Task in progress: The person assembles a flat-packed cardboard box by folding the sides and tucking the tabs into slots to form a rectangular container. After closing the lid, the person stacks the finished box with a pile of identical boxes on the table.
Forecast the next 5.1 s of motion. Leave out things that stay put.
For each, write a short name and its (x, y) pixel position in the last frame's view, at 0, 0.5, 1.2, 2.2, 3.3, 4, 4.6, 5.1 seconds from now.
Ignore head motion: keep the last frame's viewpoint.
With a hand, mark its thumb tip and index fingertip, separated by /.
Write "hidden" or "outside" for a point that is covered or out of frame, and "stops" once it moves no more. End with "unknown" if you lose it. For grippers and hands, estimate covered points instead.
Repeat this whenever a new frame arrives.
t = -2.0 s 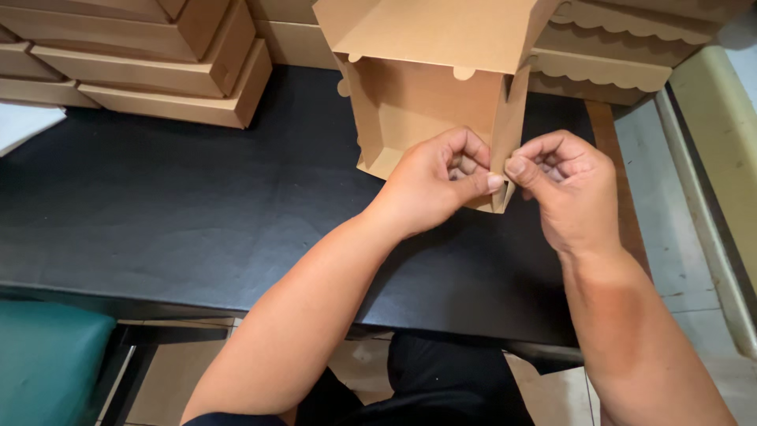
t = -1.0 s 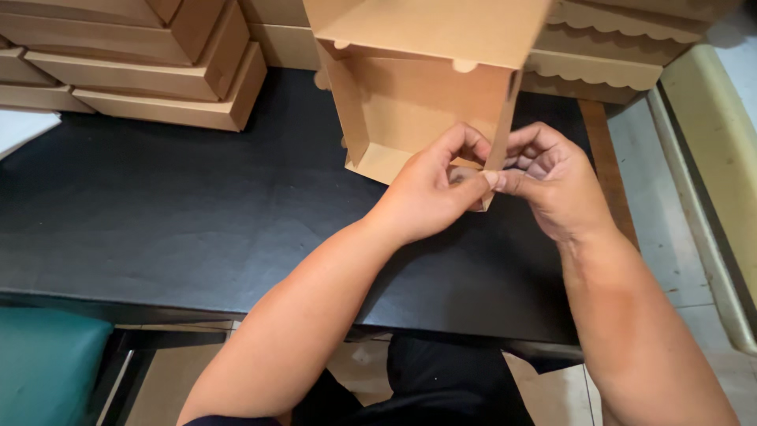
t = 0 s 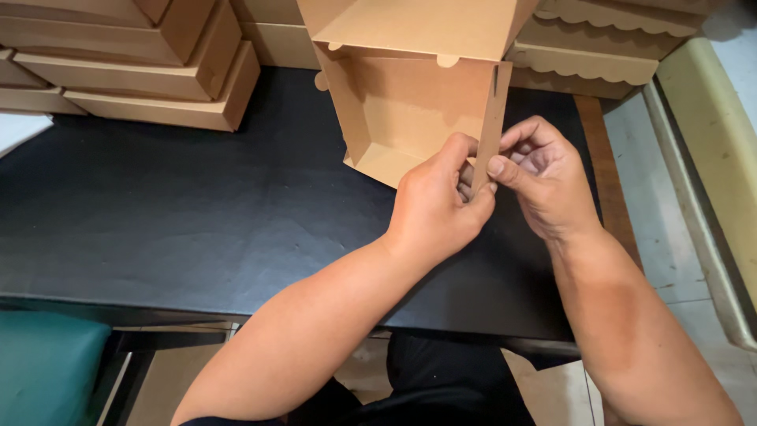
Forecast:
brown cardboard box with hinged lid: (416, 80) (439, 92) (497, 121) (533, 122) (535, 122) (595, 99) (537, 137) (403, 85)
left hand: (495, 184)/(486, 156) (501, 199)/(492, 183) (425, 137)/(402, 79) (470, 198)/(474, 113) (503, 209)/(506, 138) (492, 164)/(536, 111) (490, 157)/(496, 137) (357, 80)/(381, 94)
right hand: (495, 163)/(505, 145) (503, 154)/(526, 89) (570, 119)/(558, 99) (498, 157)/(493, 145) (506, 181)/(509, 148) (519, 166)/(538, 132) (541, 154)/(539, 130) (599, 199)/(574, 174)

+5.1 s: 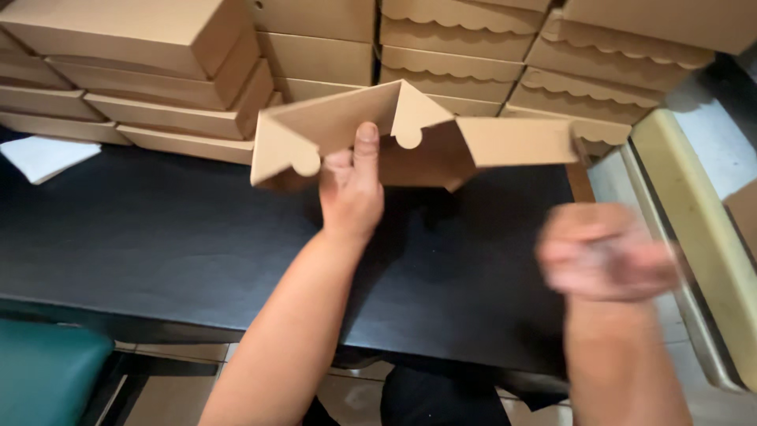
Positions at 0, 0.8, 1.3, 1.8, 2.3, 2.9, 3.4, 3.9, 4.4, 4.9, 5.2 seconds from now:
brown cardboard box with hinged lid: (408, 136) (465, 151) (464, 141) (455, 149) (453, 149) (452, 150) (457, 143) (461, 139) (450, 146) (434, 160) (435, 158)
left hand: (371, 130)/(390, 142) (464, 177)/(471, 166) (466, 183)/(470, 156) (472, 197)/(478, 181) (475, 206)/(483, 189) (480, 206)/(485, 189) (479, 204)/(481, 182) (478, 207)/(480, 179) (470, 197)/(474, 176) (478, 199)/(473, 170) (472, 192)/(474, 182)
right hand: (569, 238)/(548, 216) (479, 241)/(487, 198) (490, 211)/(503, 199) (511, 192)/(519, 187) (506, 194)/(517, 189) (518, 190)/(529, 187) (508, 191)/(519, 182) (504, 196)/(516, 190) (503, 190)/(527, 165) (490, 203)/(508, 173) (507, 203)/(515, 184)

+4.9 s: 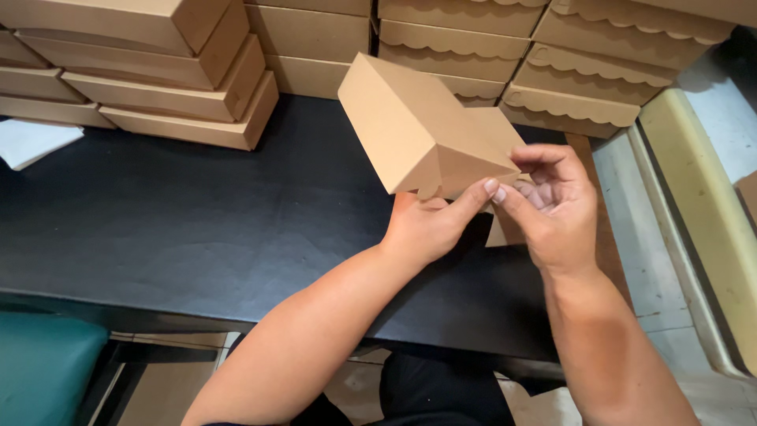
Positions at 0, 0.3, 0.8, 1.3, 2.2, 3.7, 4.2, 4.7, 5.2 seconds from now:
brown cardboard box with hinged lid: (440, 142) (441, 139) (462, 152) (472, 144) (479, 135) (491, 131) (486, 129) (485, 129) (482, 135)
left hand: (487, 184)/(482, 153) (480, 176)/(483, 165) (506, 212)/(511, 193) (494, 216)/(505, 181) (506, 194)/(505, 185) (522, 214)/(506, 204) (515, 210)/(508, 199) (508, 205)/(487, 206) (511, 207)/(505, 171)
right hand: (499, 188)/(520, 155) (518, 188)/(527, 168) (467, 226)/(500, 200) (507, 209)/(536, 197) (519, 189)/(535, 182) (556, 175)/(554, 186) (536, 177)/(544, 188) (525, 181)/(540, 187) (535, 177)/(544, 176)

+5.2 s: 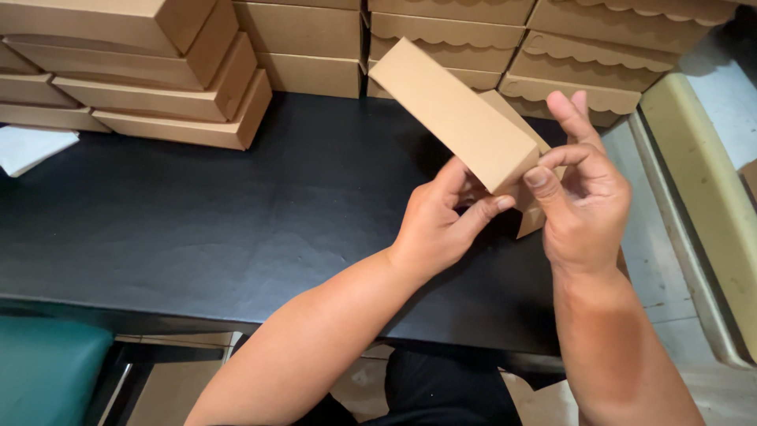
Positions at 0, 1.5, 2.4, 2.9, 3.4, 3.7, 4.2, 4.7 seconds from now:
brown cardboard box with hinged lid: (473, 128) (462, 121) (461, 118) (456, 118) (465, 112) (537, 74) (564, 85) (518, 113)
left hand: (505, 200)/(498, 163) (459, 158)/(460, 143) (456, 156)/(454, 131) (450, 149)/(453, 136) (456, 156)/(461, 147) (433, 145)/(440, 120) (379, 110)/(399, 97) (342, 85)/(387, 63)
right hand: (529, 169)/(538, 167) (465, 197)/(494, 125) (464, 195)/(493, 122) (466, 199)/(487, 127) (475, 189)/(507, 116) (525, 154)/(585, 100) (681, 101)/(635, 73) (621, 102)/(579, 77)

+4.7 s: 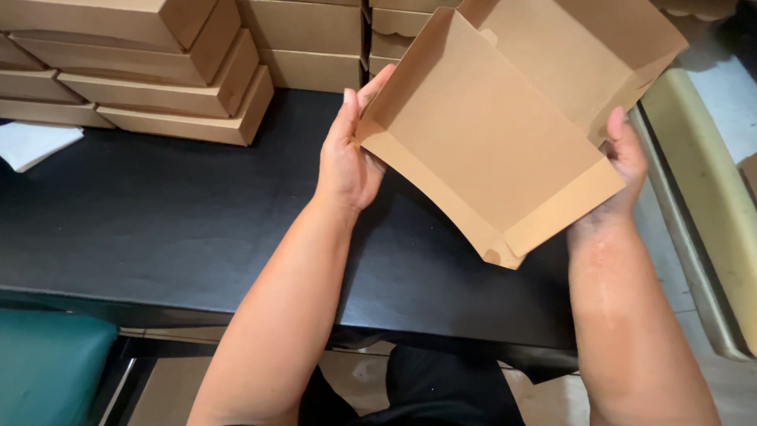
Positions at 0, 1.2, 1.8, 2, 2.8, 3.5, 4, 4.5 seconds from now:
brown cardboard box with hinged lid: (520, 118) (489, 108) (452, 113) (430, 112) (423, 107) (406, 94) stops
left hand: (347, 90)/(391, 68) (523, 279)/(488, 241) (498, 250)/(490, 232) (497, 244)/(490, 230) (476, 201)/(466, 203) (475, 182)/(469, 185) (481, 184)/(473, 184) (482, 185)/(473, 186)
right hand: (622, 109)/(582, 84) (515, 160)/(535, 120) (503, 197)/(512, 137) (514, 186)/(512, 131) (496, 177)/(506, 148) (506, 185)/(510, 176) (499, 182)/(505, 176) (498, 182)/(503, 177)

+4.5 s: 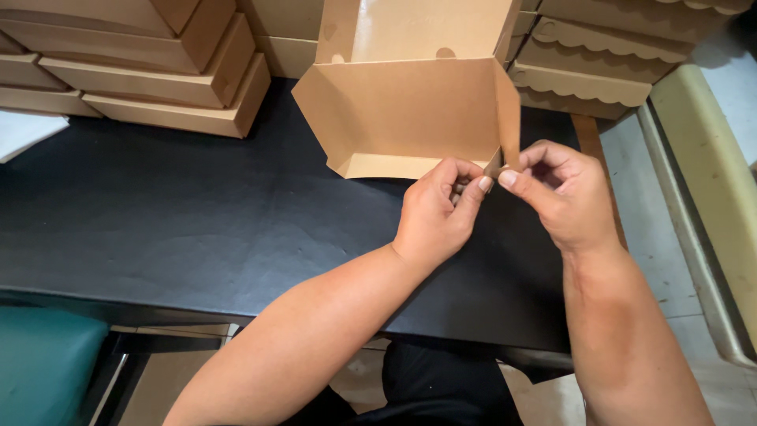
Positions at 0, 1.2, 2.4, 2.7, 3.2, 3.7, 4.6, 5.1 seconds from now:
brown cardboard box with hinged lid: (410, 83) (411, 82) (413, 84) (411, 83) (419, 87) (416, 90) (401, 114) (398, 116)
left hand: (488, 179)/(479, 180) (486, 179)/(478, 180) (492, 188)/(483, 182) (488, 185)/(480, 178) (495, 190)/(485, 183) (493, 188)/(495, 170) (488, 183)/(480, 183) (486, 182)/(483, 180)
right hand: (505, 175)/(510, 170) (503, 172)/(513, 169) (502, 177)/(513, 175) (505, 183)/(515, 178) (506, 187)/(516, 182) (507, 182)/(517, 179) (505, 186)/(508, 180) (496, 186)/(500, 182)

